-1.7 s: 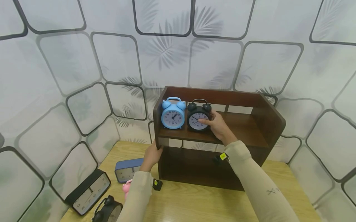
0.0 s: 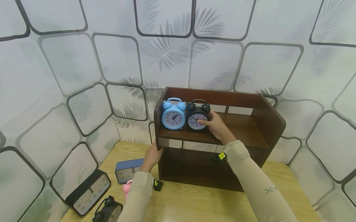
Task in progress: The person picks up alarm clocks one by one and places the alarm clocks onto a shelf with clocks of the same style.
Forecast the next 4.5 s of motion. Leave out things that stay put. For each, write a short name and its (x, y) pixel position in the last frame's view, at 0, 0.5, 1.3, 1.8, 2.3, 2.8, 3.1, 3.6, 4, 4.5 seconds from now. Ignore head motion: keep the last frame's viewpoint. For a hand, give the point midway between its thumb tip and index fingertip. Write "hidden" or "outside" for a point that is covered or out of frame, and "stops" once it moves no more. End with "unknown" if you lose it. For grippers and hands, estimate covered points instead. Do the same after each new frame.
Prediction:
right hand: (198, 115) (199, 115) (205, 115) (218, 117) (234, 128) (253, 147) (260, 156) (265, 158) (261, 156) (259, 155)

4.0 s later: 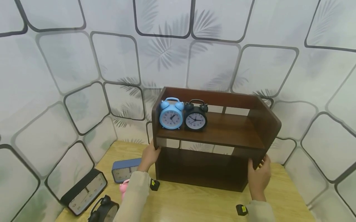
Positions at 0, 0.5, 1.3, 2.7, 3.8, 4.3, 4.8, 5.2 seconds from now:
pink twin-bell alarm clock: (124, 189) (124, 189) (124, 189) (124, 189) (144, 188) (145, 188) (148, 186) (149, 185)
left hand: (159, 140) (159, 140) (157, 148) (141, 179) (144, 181) (142, 180) (144, 178) (144, 175)

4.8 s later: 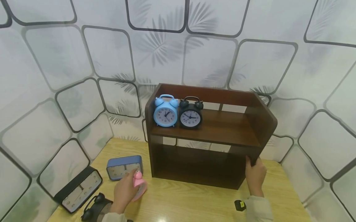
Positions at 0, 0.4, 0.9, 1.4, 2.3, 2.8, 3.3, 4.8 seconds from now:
left hand: (139, 176) (139, 173) (133, 179) (131, 184) (138, 186) stops

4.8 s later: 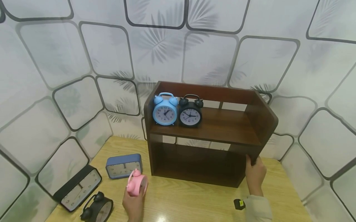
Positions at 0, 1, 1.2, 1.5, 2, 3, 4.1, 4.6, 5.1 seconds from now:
pink twin-bell alarm clock: (137, 184) (142, 179) (144, 178) (147, 177) (153, 175) (168, 155) (206, 126) (216, 124) (229, 125)
left hand: (138, 182) (143, 180) (145, 179) (147, 177) (153, 173) (169, 154) (206, 124) (216, 122) (229, 123)

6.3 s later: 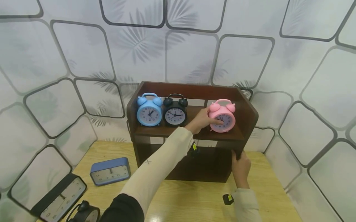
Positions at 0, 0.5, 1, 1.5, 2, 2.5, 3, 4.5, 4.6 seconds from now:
pink twin-bell alarm clock: (222, 118) (225, 117) (227, 117) (228, 116) stops
left hand: (223, 114) (226, 114) (228, 114) (230, 113) (231, 112) (232, 112) (231, 113) (223, 108) (224, 108)

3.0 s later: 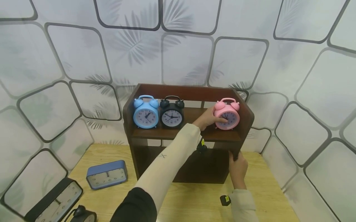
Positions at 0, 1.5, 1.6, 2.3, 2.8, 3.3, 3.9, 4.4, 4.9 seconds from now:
left hand: (228, 114) (220, 109) (220, 109) (217, 114) (211, 130) (199, 143) (191, 157) (177, 164) (155, 170)

